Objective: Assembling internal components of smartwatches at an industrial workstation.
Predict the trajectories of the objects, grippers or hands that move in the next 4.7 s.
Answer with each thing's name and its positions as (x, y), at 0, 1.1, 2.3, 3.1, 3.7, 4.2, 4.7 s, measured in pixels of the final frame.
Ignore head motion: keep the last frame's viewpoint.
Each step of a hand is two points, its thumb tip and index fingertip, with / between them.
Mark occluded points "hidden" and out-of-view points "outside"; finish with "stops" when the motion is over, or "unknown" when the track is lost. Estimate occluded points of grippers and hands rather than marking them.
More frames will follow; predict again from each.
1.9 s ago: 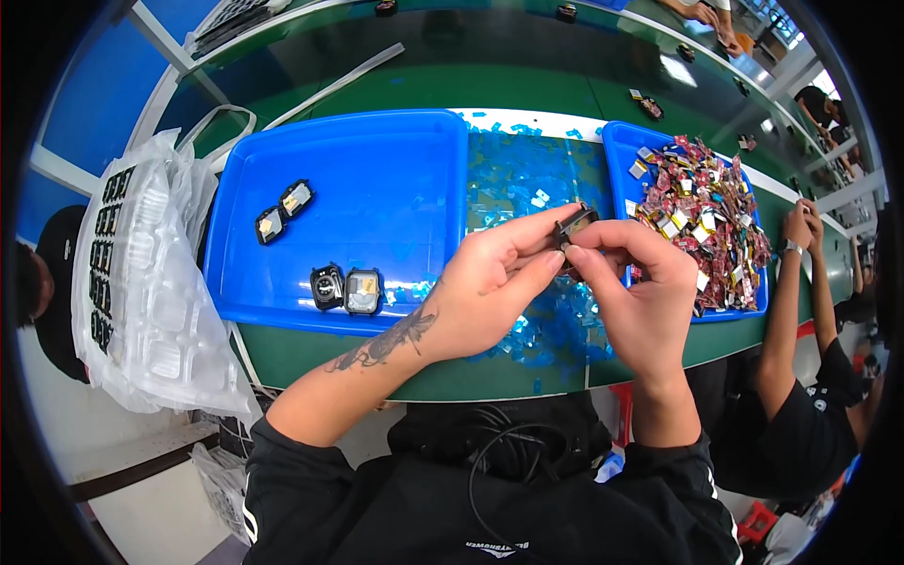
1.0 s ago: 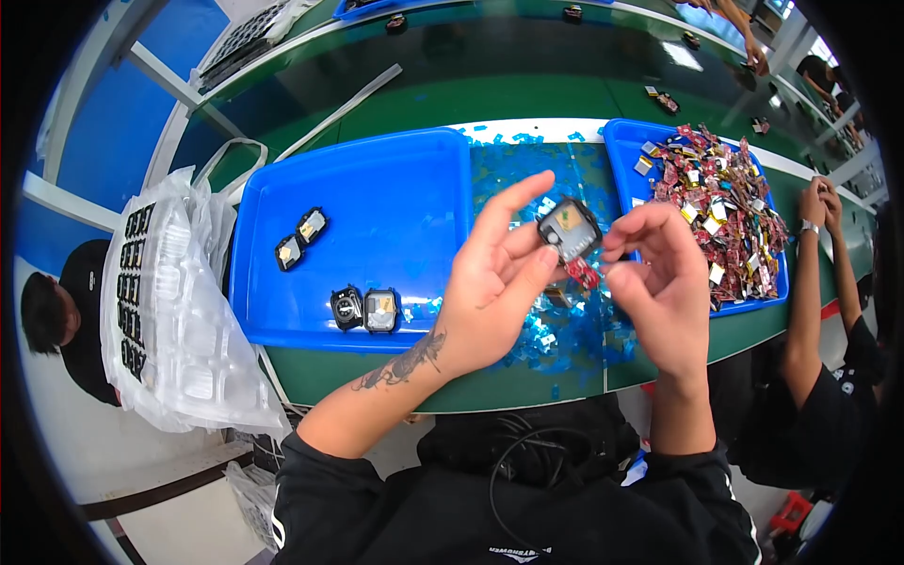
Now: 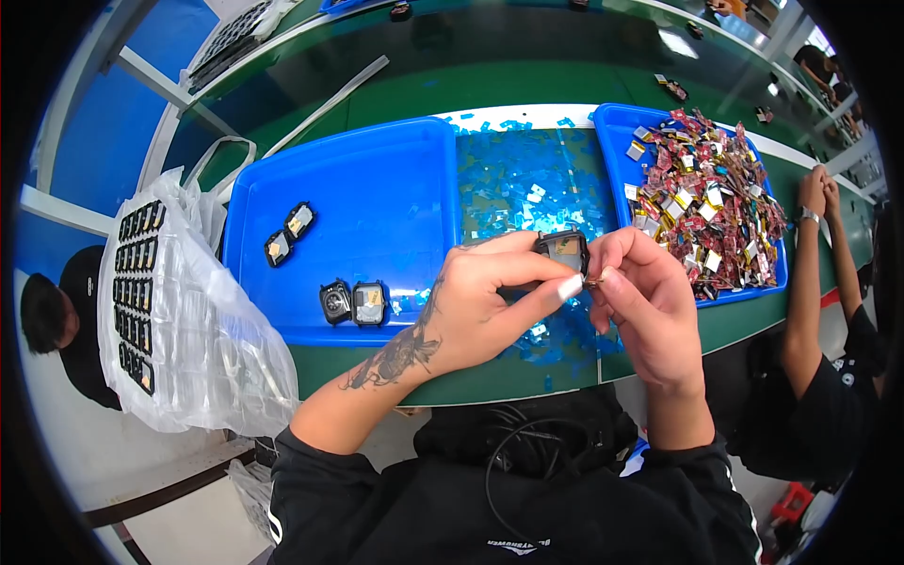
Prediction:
black smartwatch case: (562, 251) (578, 234) (623, 64) stops
black smartwatch case: (298, 220) (298, 220) (299, 219) (448, 183) (588, 226) (553, 230) (519, 216)
red circuit board with battery: (583, 282) (574, 260) (618, 60) stops
red circuit board with battery: hidden hidden hidden (667, 174) (626, 222) (582, 262) (496, 247)
left hand: (557, 296)/(566, 275) (570, 280)/(561, 195) (304, 249)/(291, 214) (453, 195)/(451, 168) (626, 246)/(614, 231) (584, 225)/(592, 247) (491, 224)/(497, 201)
right hand: (600, 277)/(602, 268) (580, 263)/(615, 219) (547, 49)/(558, 41) (680, 175)/(678, 169) (632, 221)/(637, 214) (613, 252)/(606, 199) (600, 228)/(586, 208)

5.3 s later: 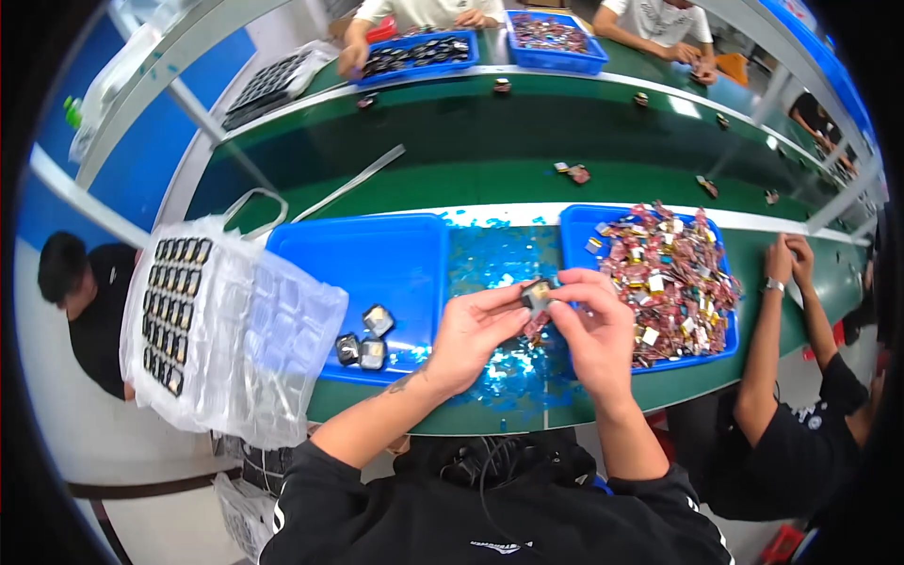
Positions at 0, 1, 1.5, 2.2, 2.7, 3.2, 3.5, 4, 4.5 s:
black smartwatch case: (537, 295) (504, 302) (504, 295) (510, 323) (509, 327) (512, 330) (518, 314) (514, 315) (494, 313)
red circuit board with battery: (535, 325) (497, 336) (497, 330) (523, 342) (522, 348) (518, 345) (517, 331) (515, 329) (491, 325)
left hand: (524, 317)/(533, 284) (509, 330)/(516, 289) (499, 318)/(498, 270) (508, 348)/(521, 330) (513, 356)/(521, 336) (520, 358)/(523, 345) (516, 348)/(529, 313) (518, 345)/(521, 304) (516, 340)/(512, 295)
right hand: (553, 308)/(552, 294) (520, 317)/(528, 313) (508, 345)/(526, 312) (536, 354)/(541, 335) (538, 349)/(539, 345) (540, 358)/(545, 346) (538, 342)/(559, 328) (535, 342)/(557, 324) (526, 335)/(545, 304)

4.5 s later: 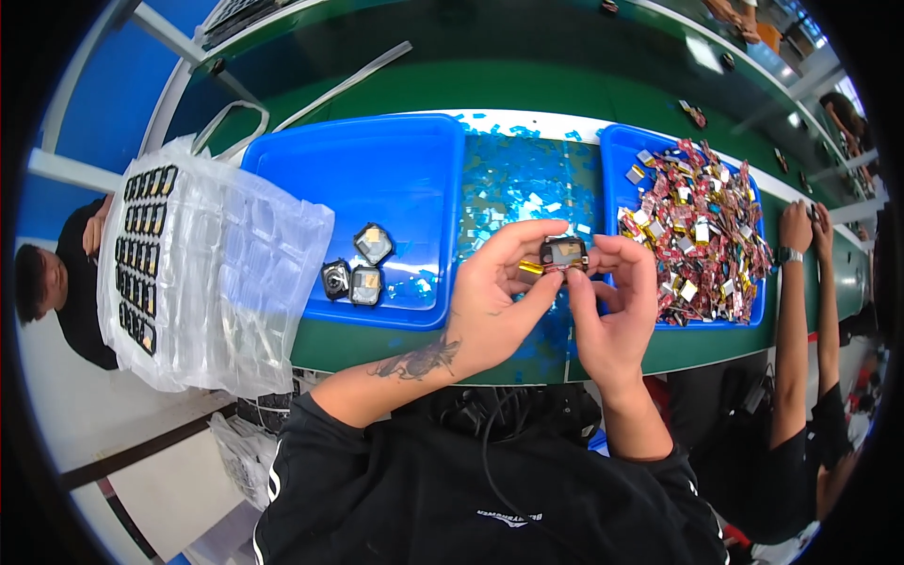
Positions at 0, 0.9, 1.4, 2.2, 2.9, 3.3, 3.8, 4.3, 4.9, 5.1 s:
black smartwatch case: (564, 253) (559, 80) (604, 77) stops
black smartwatch case: (373, 243) (373, 243) (373, 243) (565, 217) (543, 238) (540, 230) (543, 226) (560, 237) (559, 243) (565, 258)
red circuit board with battery: (555, 268) (550, 77) (599, 72) stops
red circuit board with battery: hidden hidden (656, 171) (589, 287) (574, 254) (566, 255) (598, 280) (557, 270) (551, 276) (552, 285)
left hand: (559, 280)/(559, 223) (314, 313)/(300, 257) (379, 239)/(366, 226) (570, 268)/(591, 251) (559, 271)/(563, 253) (549, 265)/(551, 256) (540, 248)/(549, 198) (545, 267)/(559, 218) (541, 271)/(558, 221) (542, 274)/(568, 226)
right hand: (569, 273)/(595, 239) (562, 95)/(584, 80) (673, 181)/(673, 169) (607, 273)/(621, 263) (569, 248)/(587, 244) (590, 261)/(589, 239) (610, 272)/(616, 256) (564, 262)/(568, 251) (565, 265)/(573, 264) (573, 269)/(598, 270)

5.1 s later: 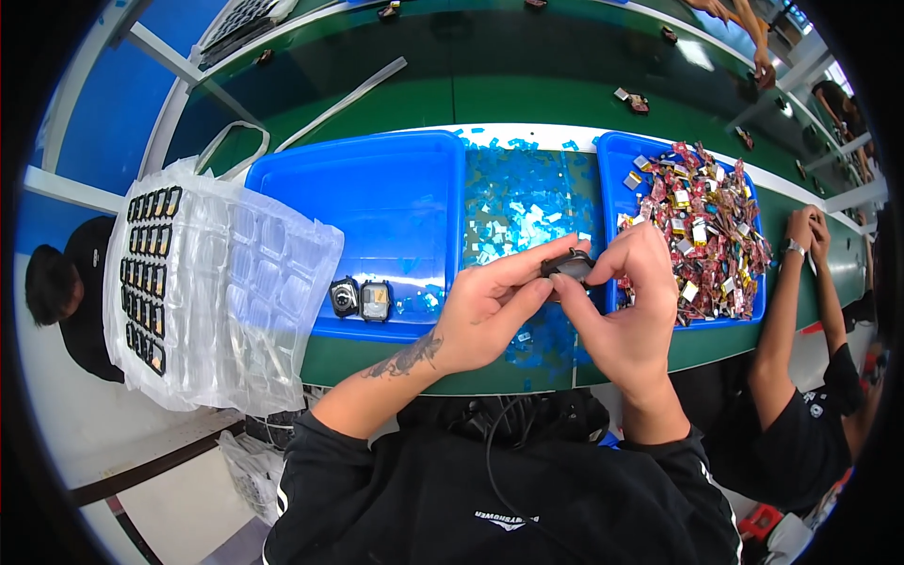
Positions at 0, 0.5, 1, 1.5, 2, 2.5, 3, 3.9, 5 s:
black smartwatch case: (566, 266) (560, 246) (560, 272) (564, 274) (571, 272) (570, 268) (547, 269) (620, 99) (620, 99)
black smartwatch case: (376, 299) (376, 299) (376, 299) (376, 299) (376, 299) (376, 299) (376, 299) (419, 283) (495, 218)
red circuit board with battery: (555, 292) (564, 285) (572, 302) (580, 305) (580, 289) (576, 288) (542, 279) (616, 96) (616, 96)
left hand: (544, 283)/(567, 235) (533, 266)/(555, 237) (542, 292)/(564, 273) (555, 306)/(562, 287) (557, 300)/(568, 258) (557, 300)/(562, 240) (546, 292)/(550, 237) (425, 277)/(401, 266) (497, 228)/(505, 188)
right hand: (574, 276)/(598, 276) (577, 293)/(583, 274) (570, 299)/(573, 285) (589, 301)/(590, 296) (575, 293)/(600, 269) (575, 295)/(601, 254) (557, 287)/(577, 241) (636, 119)/(639, 115) (658, 200)/(657, 196)

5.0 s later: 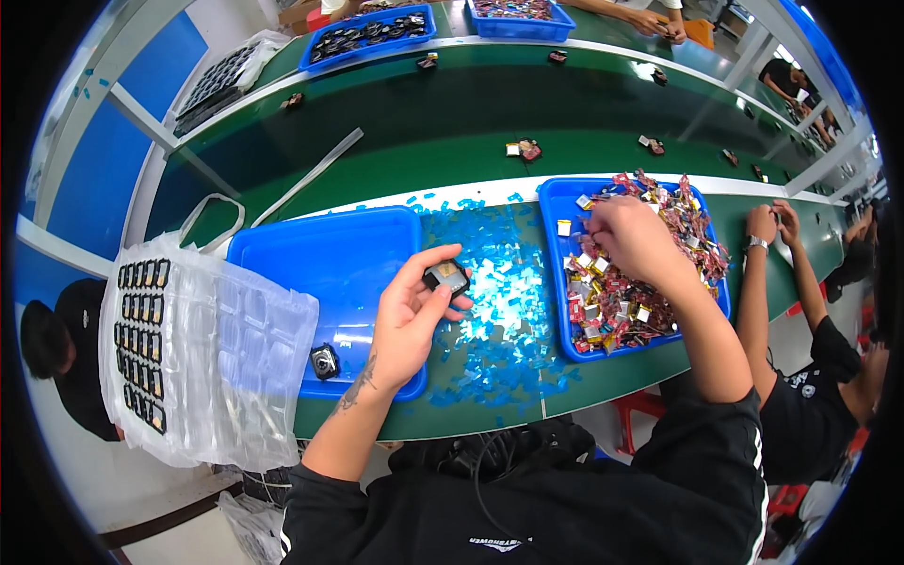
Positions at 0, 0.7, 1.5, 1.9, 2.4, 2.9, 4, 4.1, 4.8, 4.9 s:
black smartwatch case: (448, 277) (488, 304) (471, 297) (476, 293) (471, 286) (468, 289) (472, 296) (471, 297) (481, 311) (479, 307)
red circuit board with battery: (589, 208) (514, 338) (494, 313) (471, 320) (459, 322) (463, 325) (486, 325) (488, 324) (492, 316) (493, 311)
left hand: (449, 285)/(454, 248) (529, 342)/(531, 323) (503, 320)/(505, 307) (488, 310)/(489, 254) (489, 312)/(493, 263) (490, 314)/(491, 264) (494, 325)/(512, 296) (495, 326)/(511, 297) (504, 328)/(510, 283) (503, 329)/(503, 275)
right hand: (604, 233)/(602, 229) (555, 326)/(556, 313) (523, 310)/(518, 296) (510, 307)/(506, 294) (504, 304)/(504, 293) (501, 301)/(497, 291) (531, 325)/(531, 310) (531, 328)/(530, 313) (525, 312)/(538, 287) (523, 313)/(538, 288)

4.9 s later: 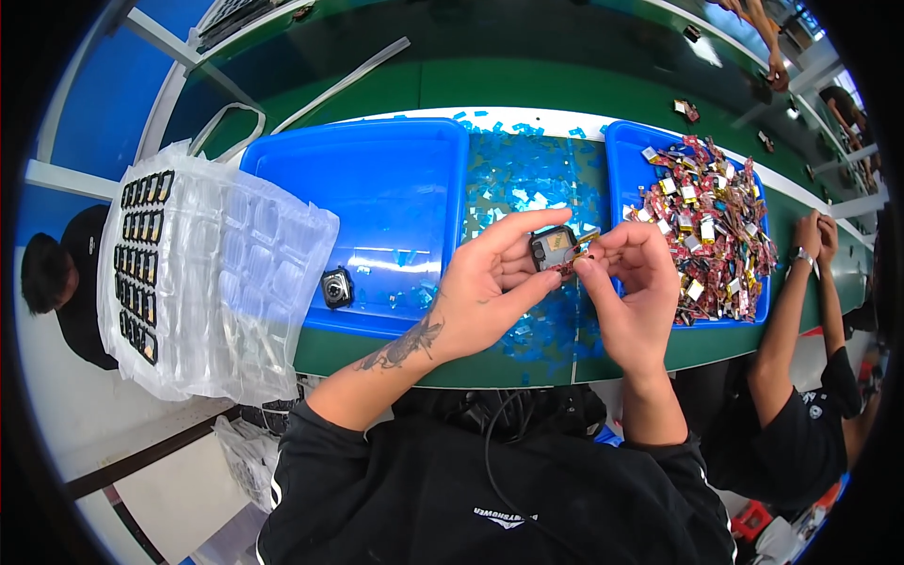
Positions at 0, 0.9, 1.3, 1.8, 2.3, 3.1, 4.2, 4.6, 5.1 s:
black smartwatch case: (552, 247) (548, 249) (461, 259) (583, 58) (623, 75) stops
black smartwatch case: (336, 288) (336, 288) (336, 288) (367, 260) (413, 220) (518, 209) (559, 260) (558, 255) (551, 258)
red circuit board with battery: (575, 256) (569, 252) (487, 260) (573, 68) (625, 70) stops
red circuit board with battery: hidden hidden hidden hidden hidden (742, 197) (583, 308) (573, 302) (585, 288)
left hand: (553, 277)/(563, 215) (552, 268)/(547, 225) (547, 269)/(535, 201) (341, 301)/(327, 268) (412, 217)/(418, 173) (523, 224)/(526, 178) (573, 299)/(571, 288) (566, 279)/(567, 283) (560, 273)/(582, 257)
right hand: (578, 263)/(601, 238) (572, 264)/(599, 215) (564, 252)/(575, 205) (572, 81)/(587, 59) (693, 166)/(690, 164) (744, 200)/(749, 191) (591, 279)/(594, 265) (585, 281)/(590, 281) (599, 277)/(599, 258)

